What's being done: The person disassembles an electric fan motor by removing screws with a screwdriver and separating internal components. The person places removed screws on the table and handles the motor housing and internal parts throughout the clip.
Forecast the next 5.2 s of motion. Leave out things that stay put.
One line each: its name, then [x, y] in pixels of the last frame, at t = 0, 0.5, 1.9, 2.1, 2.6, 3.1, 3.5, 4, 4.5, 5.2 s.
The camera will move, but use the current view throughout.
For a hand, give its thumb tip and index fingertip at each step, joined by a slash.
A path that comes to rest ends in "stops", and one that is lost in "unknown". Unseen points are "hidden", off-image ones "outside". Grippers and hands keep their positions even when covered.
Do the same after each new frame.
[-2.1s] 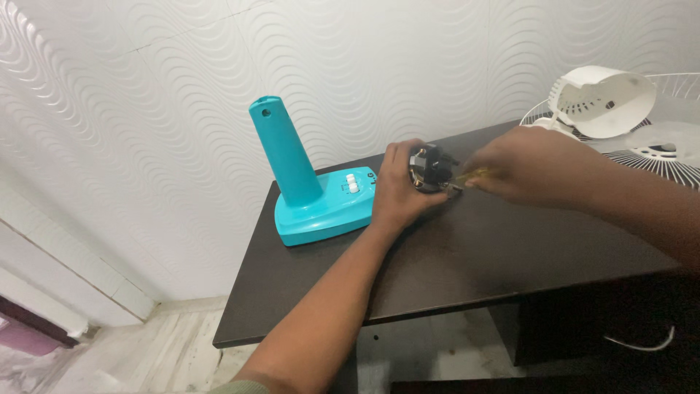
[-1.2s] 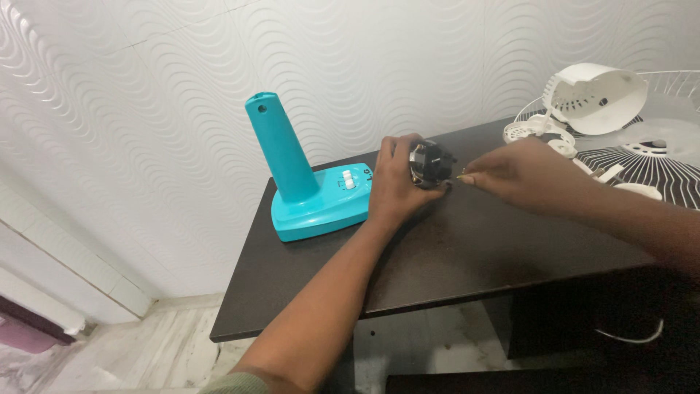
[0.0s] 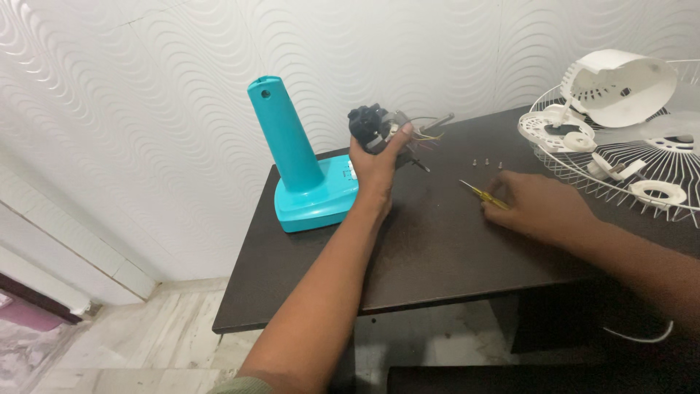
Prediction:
metal fan motor: [382, 131] [383, 140] [409, 134] [408, 132] [408, 134] [408, 135] [410, 134] [409, 133] [394, 134] [395, 135]
white oscillation pin with black cover: hidden hidden hidden hidden [568, 114] [576, 107] [582, 108] [597, 99] [521, 144] [498, 172]
left hand: [409, 127]/[382, 116] [378, 122]/[384, 125] [403, 126]/[416, 127] [403, 126]/[416, 127] [402, 126]/[416, 129] [404, 127]/[417, 130] [406, 125]/[419, 128] [403, 123]/[420, 128] [365, 122]/[408, 128] [363, 122]/[410, 130]
right hand: [486, 213]/[497, 193] [484, 211]/[498, 195] [551, 135]/[551, 114] [552, 136]/[558, 114] [569, 118]/[571, 104] [605, 90]/[600, 86] [585, 95]/[574, 94] [620, 66]/[607, 70] [522, 125]/[501, 134] [506, 168]/[490, 153]

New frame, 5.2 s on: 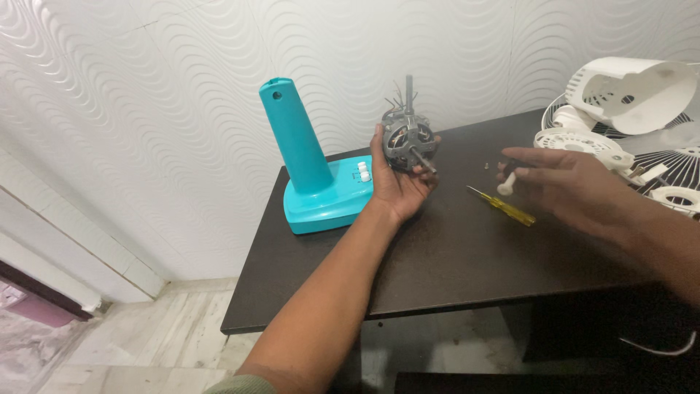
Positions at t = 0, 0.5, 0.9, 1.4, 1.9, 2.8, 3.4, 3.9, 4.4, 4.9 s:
metal fan motor: [407, 139] [410, 144] [411, 146] [416, 145] [418, 141] [409, 121] [436, 134] [423, 132] [413, 140] [412, 144]
white oscillation pin with black cover: [512, 177] [516, 176] [527, 175] [525, 171] [537, 172] [528, 169] [529, 169] [523, 167] stops
left hand: [374, 125]/[422, 134] [375, 127]/[424, 136] [376, 131]/[431, 142] [380, 128]/[436, 137] [410, 128]/[429, 124] [448, 132]/[395, 105] [459, 156]/[425, 110] [441, 132]/[415, 111] [384, 126]/[430, 129] [382, 131]/[429, 134]
right hand: [520, 173]/[504, 157] [522, 186]/[519, 150] [530, 172]/[515, 166] [529, 171]/[527, 153] [546, 164]/[525, 148] [527, 173]/[528, 160] [522, 176]/[513, 160] [522, 172]/[514, 161] [522, 174]/[513, 156] [522, 181]/[518, 171]

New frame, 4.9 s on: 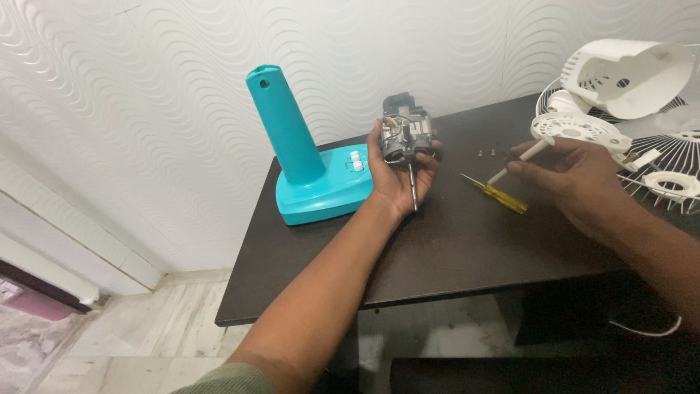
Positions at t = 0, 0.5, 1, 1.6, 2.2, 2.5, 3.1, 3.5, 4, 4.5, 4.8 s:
metal fan motor: [406, 134] [419, 137] [435, 142] [431, 138] [436, 128] [440, 130] [443, 133] [443, 133] [442, 132] [424, 127] [433, 133]
white oscillation pin with black cover: [518, 160] [508, 93] [460, 94] [478, 73] [495, 65] [483, 92] [478, 106] [477, 107] [492, 76] [497, 56] [469, 67]
left hand: [375, 120]/[424, 123] [390, 119]/[439, 131] [405, 120]/[453, 136] [417, 120]/[438, 126] [455, 150]/[422, 101] [456, 155]/[430, 100] [464, 157]/[431, 96] [465, 153]/[429, 95] [460, 155]/[427, 93] [420, 112]/[421, 104] [401, 112]/[452, 125]
right hand: [517, 171]/[513, 161] [511, 112]/[512, 90] [469, 113]/[466, 88] [481, 91]/[485, 58] [505, 71]/[533, 25] [493, 104]/[509, 56] [481, 131]/[485, 67] [471, 135]/[480, 100] [489, 93]/[492, 82] [494, 72]/[495, 57] [469, 87]/[476, 67]

